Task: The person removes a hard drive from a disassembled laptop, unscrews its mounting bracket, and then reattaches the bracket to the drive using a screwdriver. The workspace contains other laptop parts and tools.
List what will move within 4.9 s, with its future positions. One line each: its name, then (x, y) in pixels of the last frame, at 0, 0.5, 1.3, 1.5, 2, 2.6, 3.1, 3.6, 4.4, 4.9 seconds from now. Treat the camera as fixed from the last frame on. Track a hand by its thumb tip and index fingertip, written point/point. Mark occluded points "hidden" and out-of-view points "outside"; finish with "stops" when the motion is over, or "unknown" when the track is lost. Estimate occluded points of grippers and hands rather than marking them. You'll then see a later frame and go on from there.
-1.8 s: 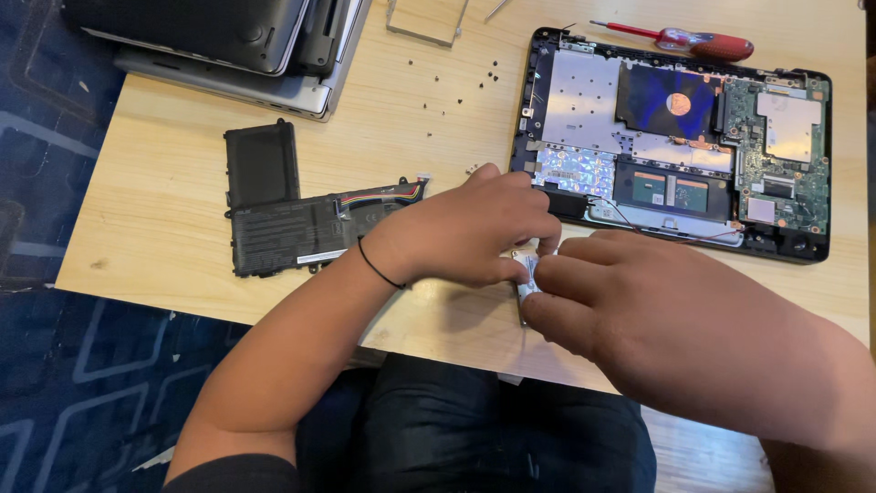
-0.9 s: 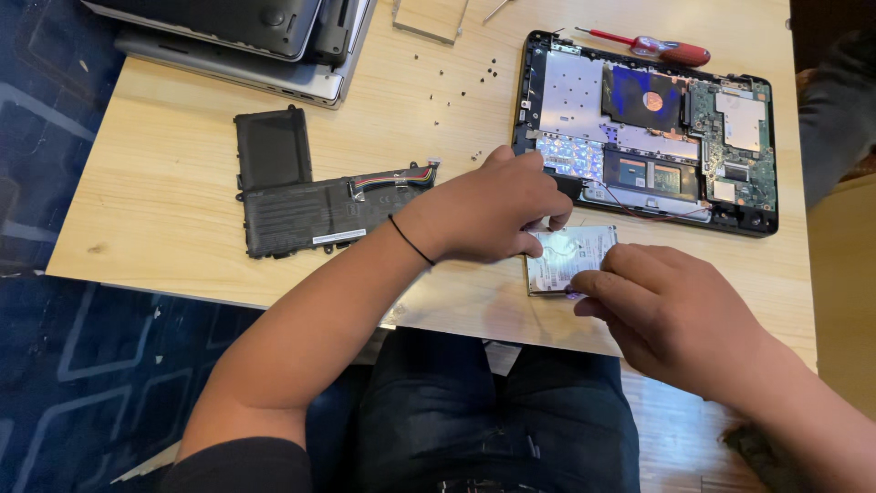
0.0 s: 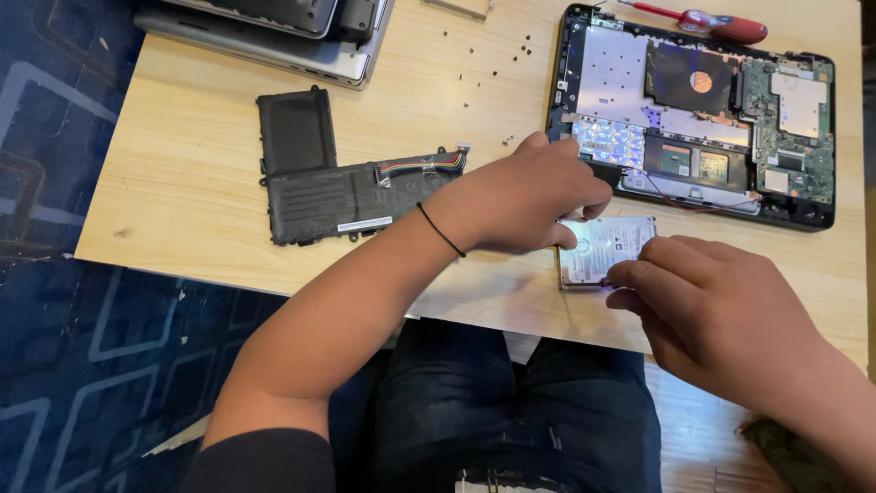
left hand: (572, 248)/(576, 222) (569, 250)/(575, 222) (560, 240)/(559, 217) (561, 227)/(579, 217) (556, 230)/(571, 226) (565, 239)/(569, 223) (563, 237)/(565, 223) (565, 243)/(563, 224) (589, 286)/(598, 299) (588, 300)/(588, 273)
right hand: (622, 299)/(613, 284) (612, 301)/(617, 290) (608, 291)/(615, 300) (641, 303)/(602, 316) (613, 281)/(577, 272) (598, 293)/(593, 286) (592, 298)/(605, 294) (604, 302)/(602, 304) (611, 294)/(609, 289) (611, 296)/(618, 276)

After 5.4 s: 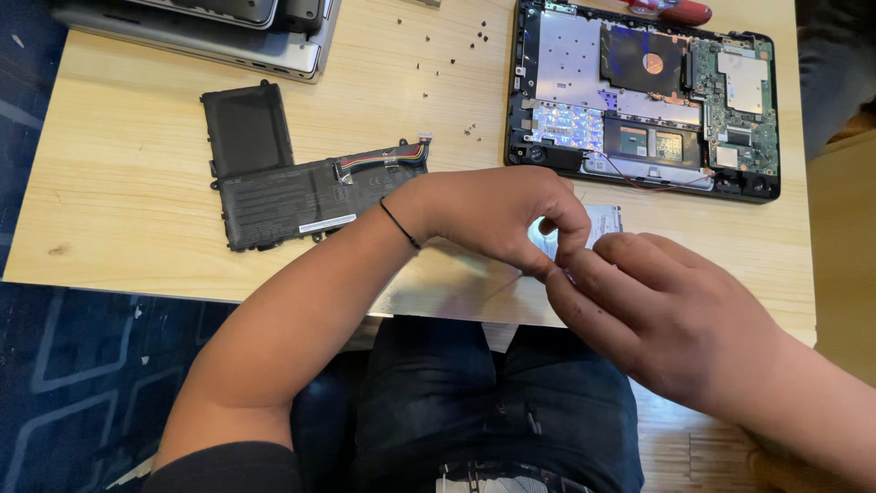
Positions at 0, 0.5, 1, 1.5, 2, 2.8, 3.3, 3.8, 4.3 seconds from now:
purple-handled screwdriver: (569, 277) hidden hidden hidden hidden hidden hidden (601, 236) (667, 215)
left hand: (552, 276)/(556, 272) (567, 290)/(568, 276) (562, 278)/(579, 281) (550, 273)/(553, 267) (560, 271)/(559, 255) (541, 254)/(575, 271) (550, 288)/(571, 260) (524, 270)/(530, 259) (525, 261)/(521, 268)
right hand: (566, 289)/(553, 272) (618, 264)/(591, 278) (604, 281)/(554, 270) (587, 298)/(551, 277) (594, 285)/(537, 253) (626, 287)/(545, 250) (592, 279)/(563, 269) (630, 243)/(634, 243) (696, 209)/(695, 213)

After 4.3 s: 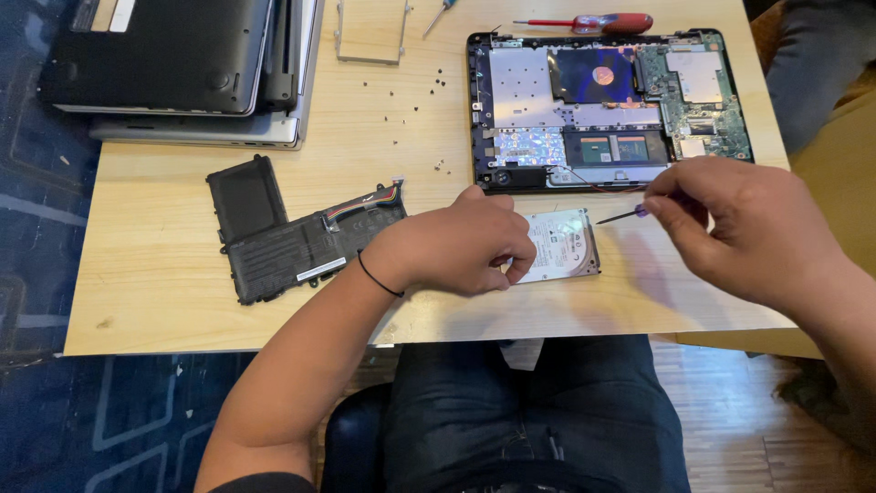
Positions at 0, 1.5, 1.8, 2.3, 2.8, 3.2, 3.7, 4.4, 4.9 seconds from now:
2.5-inch hard drive: (554, 246) (554, 246) (547, 249) (548, 212) (554, 69) (563, 93) (529, 78) (551, 90) (548, 102)
purple-handled screwdriver: (637, 212) (634, 207) (681, 213) stops
left hand: (505, 277)/(501, 285) (435, 169)/(437, 180) (440, 177)/(435, 176) (499, 172)/(501, 146) (588, 97)/(548, 8) (584, 122)/(559, 32) (522, 86)/(494, 23) (505, 72)/(497, 78) (502, 88)/(494, 95)
right hand: (655, 204)/(656, 207) (642, 218)/(648, 200) (567, 282)/(567, 232) (554, 257)/(560, 189) (571, 119)/(566, 65) (562, 143)/(562, 79) (574, 152)/(557, 79) (617, 100)/(601, 100) (614, 107)/(604, 109)

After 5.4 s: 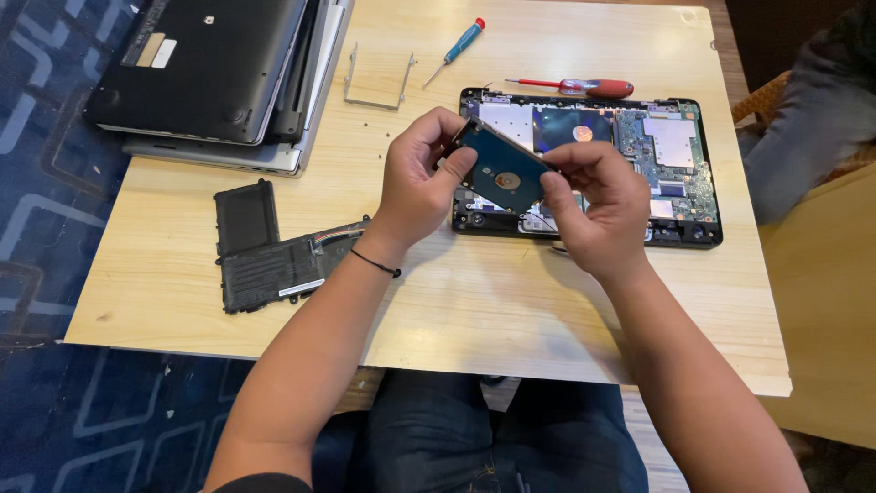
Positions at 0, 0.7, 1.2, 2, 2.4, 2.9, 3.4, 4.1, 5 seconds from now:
2.5-inch hard drive: (504, 168) (510, 177) (475, 176) (492, 172) (494, 183) (504, 157) (504, 168) (522, 195) (507, 223)
left hand: (476, 142)/(475, 147) (486, 158)/(482, 158) (468, 134)/(468, 139) (468, 144)/(473, 155) (468, 152)/(479, 166) (482, 195)/(482, 75) (479, 207)/(495, 104) (514, 246)/(519, 184) (509, 261)/(513, 214)
right hand: (550, 174)/(555, 159) (565, 175)/(553, 188) (523, 195)/(516, 189) (528, 199)/(520, 179) (522, 221)/(509, 173) (519, 217)/(538, 161) (508, 225)/(519, 166) (500, 249)/(531, 204) (494, 258)/(517, 218)

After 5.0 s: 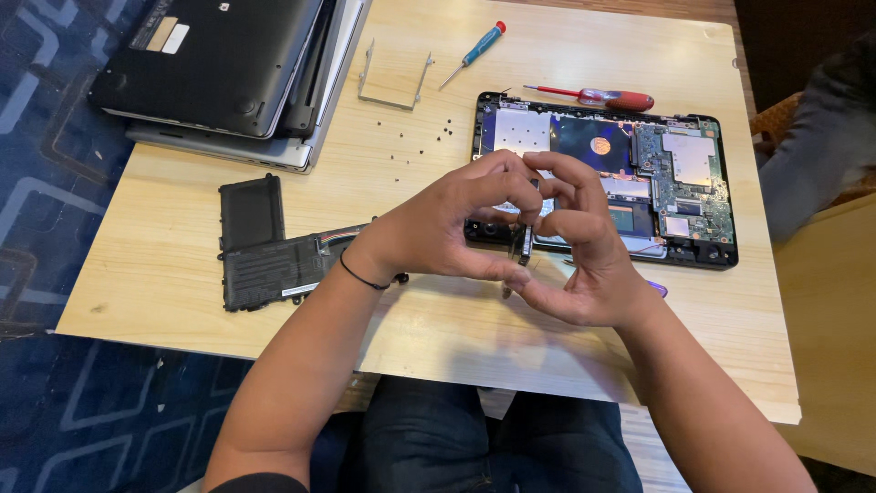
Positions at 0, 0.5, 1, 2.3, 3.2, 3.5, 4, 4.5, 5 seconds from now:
2.5-inch hard drive: (524, 236) (521, 246) (523, 251) (547, 238) (530, 220) (525, 204) (549, 191) (502, 263) (495, 273)
left hand: (528, 277)/(535, 228) (525, 285)/(536, 253) (528, 282)/(551, 257) (516, 200)/(523, 193) (517, 193)/(513, 174) (501, 180)/(487, 164) (381, 81)/(393, 76) (411, 122)/(406, 101) (416, 113)/(406, 97)
right hand: (511, 272)/(539, 233) (516, 284)/(532, 251) (516, 287)/(539, 267) (592, 220)/(535, 207) (581, 210)/(505, 224) (557, 231)/(549, 263) (588, 217)/(575, 248) (531, 256)/(512, 244) (523, 276)/(516, 268)

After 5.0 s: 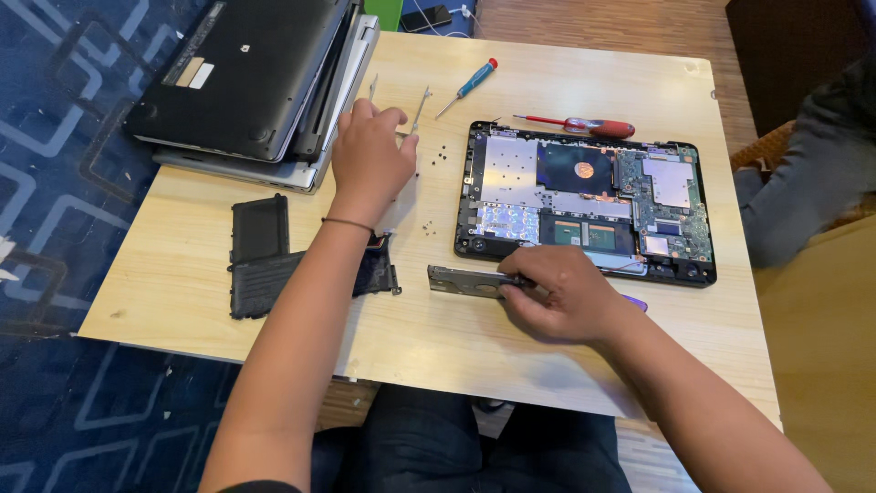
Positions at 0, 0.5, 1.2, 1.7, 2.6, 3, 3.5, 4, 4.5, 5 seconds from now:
2.5-inch hard drive: (479, 283) (472, 302) (467, 296) stops
purple-handled screwdriver: (634, 303) (634, 303) (634, 303) (608, 306) (560, 313) (554, 253) (578, 181) (547, 225) stops
left hand: (412, 138)/(403, 123) (381, 143)/(380, 126) (410, 224)/(418, 217) (416, 224)/(418, 221) (408, 216)/(417, 225) (452, 201)/(448, 194) (470, 202)/(470, 193) (484, 189)/(485, 190) (491, 186)/(492, 190) (491, 187)/(491, 189)
right hand: (504, 287)/(498, 280) (493, 312)/(502, 310) (498, 319)/(499, 296) (508, 302)/(510, 269) (549, 299)/(573, 305) (550, 241)/(542, 235) (564, 188)/(569, 166) (531, 221)/(529, 217) stops

